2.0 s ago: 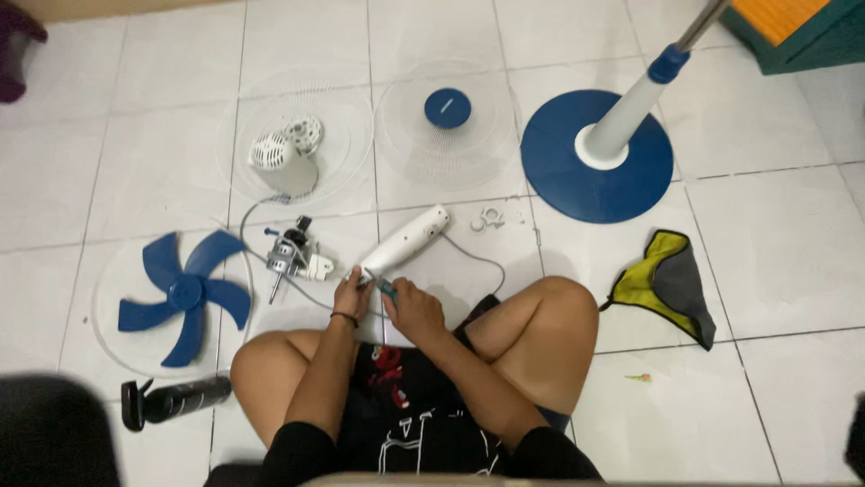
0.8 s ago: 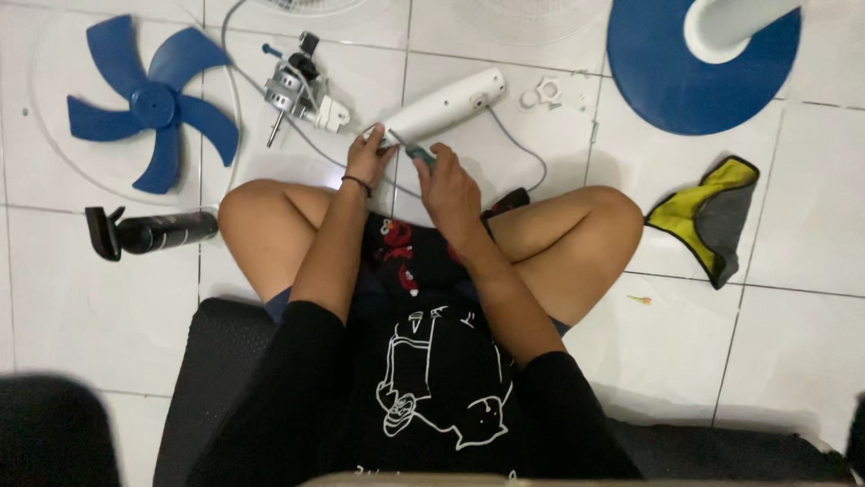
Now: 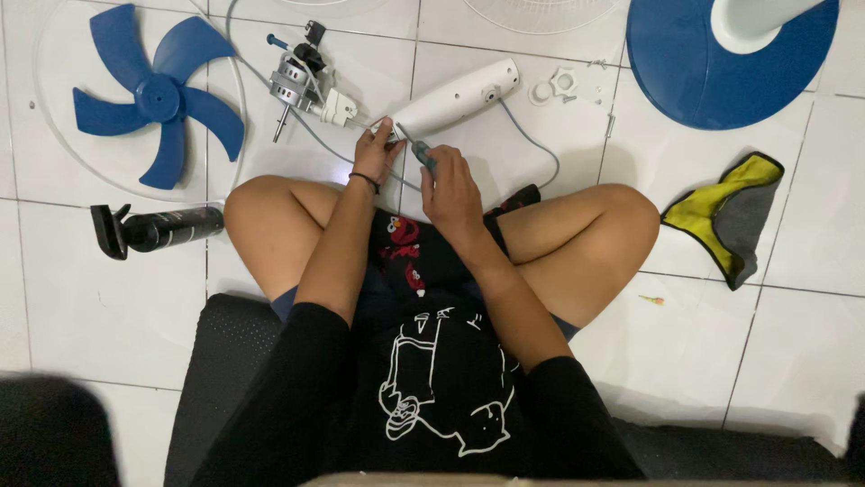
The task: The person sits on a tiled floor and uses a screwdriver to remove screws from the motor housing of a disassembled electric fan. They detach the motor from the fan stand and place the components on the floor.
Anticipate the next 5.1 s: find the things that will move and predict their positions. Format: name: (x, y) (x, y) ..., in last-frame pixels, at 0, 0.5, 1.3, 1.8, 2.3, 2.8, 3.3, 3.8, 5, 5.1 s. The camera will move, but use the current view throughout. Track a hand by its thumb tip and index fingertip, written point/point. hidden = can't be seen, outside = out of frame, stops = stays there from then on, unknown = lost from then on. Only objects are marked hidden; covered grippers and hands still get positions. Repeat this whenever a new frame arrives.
green-handled screwdriver: (420, 152) (421, 158) (435, 157) (470, 161) (471, 165) (635, 128) (660, 133) (689, 145) (438, 173) (421, 173)
small metal screw: hidden hidden hidden (370, 140) (407, 145) (481, 150) hidden hidden hidden hidden
left hand: (386, 120)/(390, 122) (387, 122)/(391, 123) (383, 122)/(390, 129) (364, 138)/(358, 144) (399, 140)/(407, 141) (479, 156)/(476, 144) (548, 129)/(548, 123) (580, 133)/(585, 130) (399, 153)/(386, 112) (400, 150)/(388, 113)
right hand: (422, 169)/(430, 149) (419, 186)/(442, 150) (442, 182)/(453, 166) (489, 181)/(503, 169) (487, 179)/(501, 166) (650, 153)/(665, 154) (675, 162)/(689, 159) (702, 179)/(715, 179) (445, 192)/(459, 174) (425, 191)/(441, 172)

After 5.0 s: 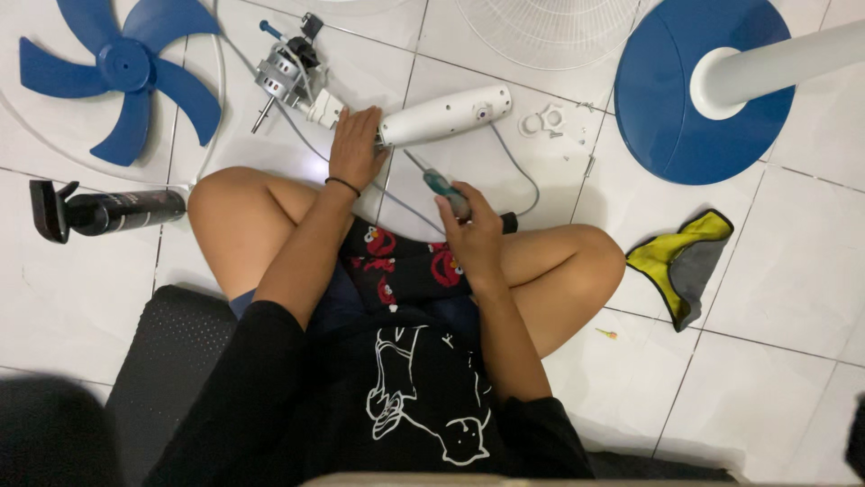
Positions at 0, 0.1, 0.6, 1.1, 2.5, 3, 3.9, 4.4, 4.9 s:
green-handled screwdriver: (434, 180) (417, 178) (406, 168) (410, 167) (411, 154) stops
right hand: (440, 199)/(454, 183) (420, 196)/(437, 179) (401, 188)/(421, 170) (403, 174)/(426, 187) (408, 177)/(408, 157) (399, 173)/(421, 162) (408, 178)/(406, 162) (403, 174)/(431, 185) (400, 178)/(422, 178)

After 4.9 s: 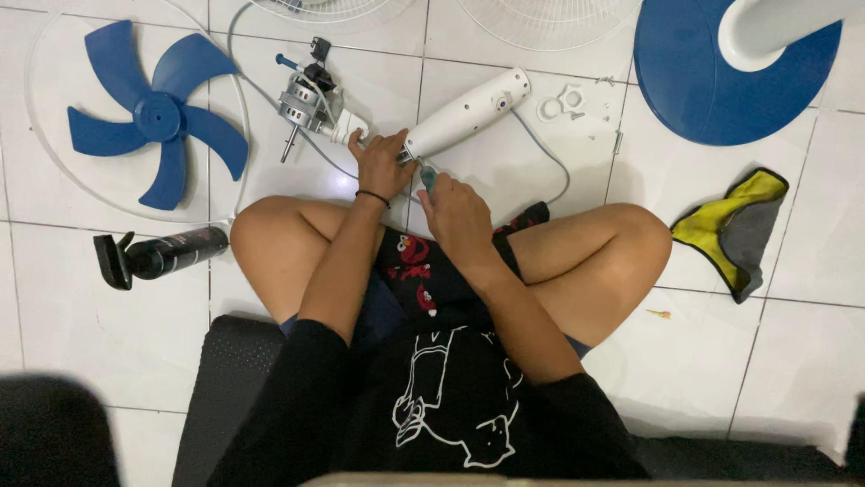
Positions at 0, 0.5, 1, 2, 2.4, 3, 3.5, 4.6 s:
right hand: (418, 194)/(439, 193) (412, 202)/(430, 183) (421, 195)/(424, 181) (423, 201)/(422, 184) (414, 191)/(450, 194) (432, 200)/(422, 184) (419, 190)/(441, 188) (426, 184)/(444, 173)

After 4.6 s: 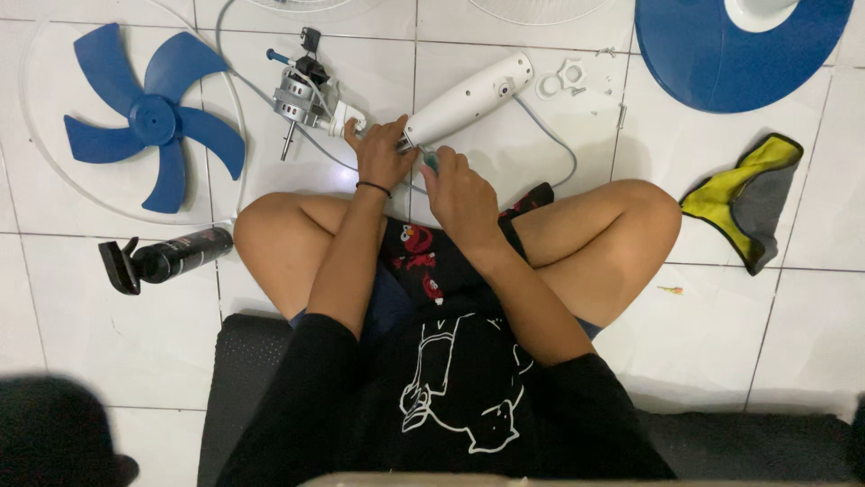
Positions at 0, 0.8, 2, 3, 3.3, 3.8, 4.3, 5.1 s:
right hand: (422, 169)/(440, 157) (402, 187)/(420, 155) (420, 189)/(427, 158) (423, 192)/(419, 173) (420, 175)/(438, 166) (410, 189)/(441, 154) (418, 190)/(427, 161) (440, 184)/(427, 157)

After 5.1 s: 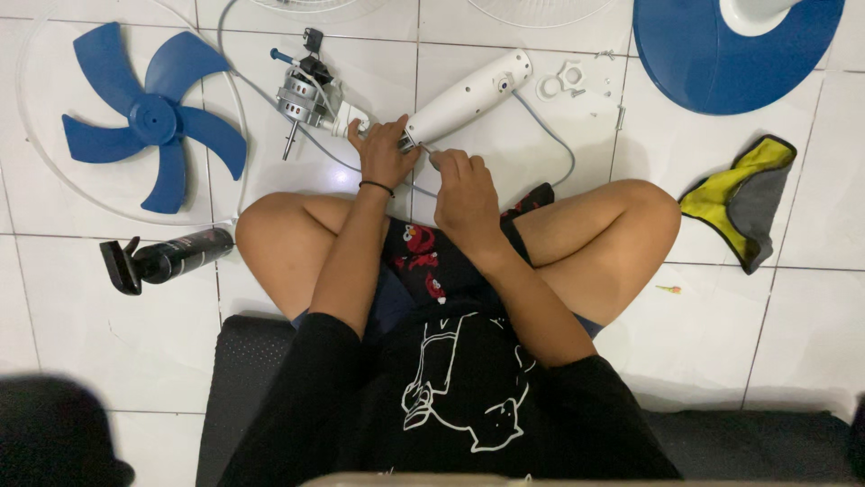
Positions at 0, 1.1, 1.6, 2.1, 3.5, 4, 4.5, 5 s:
green-handled screwdriver: (434, 158) (503, 170) (604, 173) (662, 145) (660, 143) (659, 139) (623, 160) (495, 167)
long white fan neck housing: (468, 99) (458, 109) (458, 109) (458, 109) (458, 109) (458, 109) (458, 109) (439, 119)
small metal screw: hidden (433, 155) (481, 161) hidden hidden hidden hidden hidden
left hand: (418, 148)/(407, 118) (432, 166)/(422, 138) (477, 167)/(478, 158) (571, 135)/(579, 130) (576, 131)/(584, 127) (561, 132)/(568, 110) (411, 171)/(393, 137) (442, 146)/(421, 92)
right hand: (446, 184)/(434, 157) (527, 183)/(539, 169) (625, 198)/(643, 186) (658, 179)/(682, 182) (656, 175)/(683, 177) (655, 168)/(679, 172) (661, 169)/(661, 171) (497, 185)/(516, 170)

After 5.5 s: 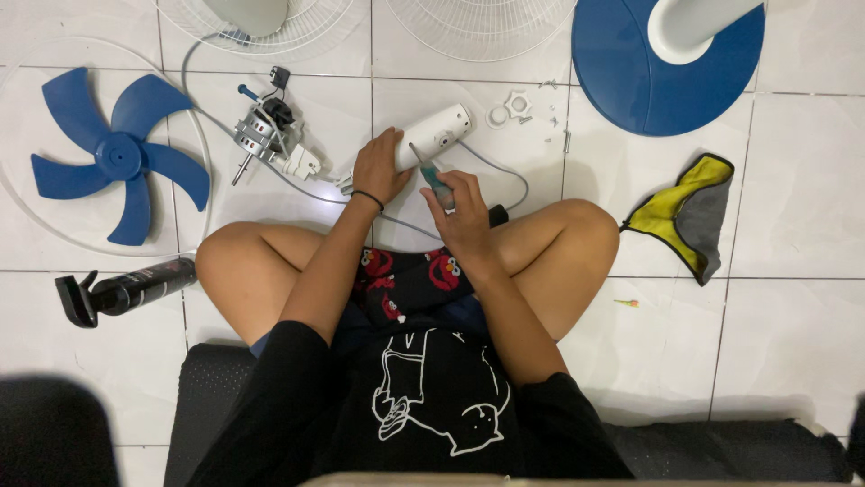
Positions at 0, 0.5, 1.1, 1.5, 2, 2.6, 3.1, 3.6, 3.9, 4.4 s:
right hand: (424, 190)/(442, 173) (427, 189)/(446, 184) (426, 186)/(440, 182) (435, 194)/(426, 170) (434, 175)/(443, 167) (423, 182)/(441, 190) (423, 189)/(429, 165) (425, 181)/(448, 191) (429, 193)/(435, 180) (418, 181)/(444, 176)

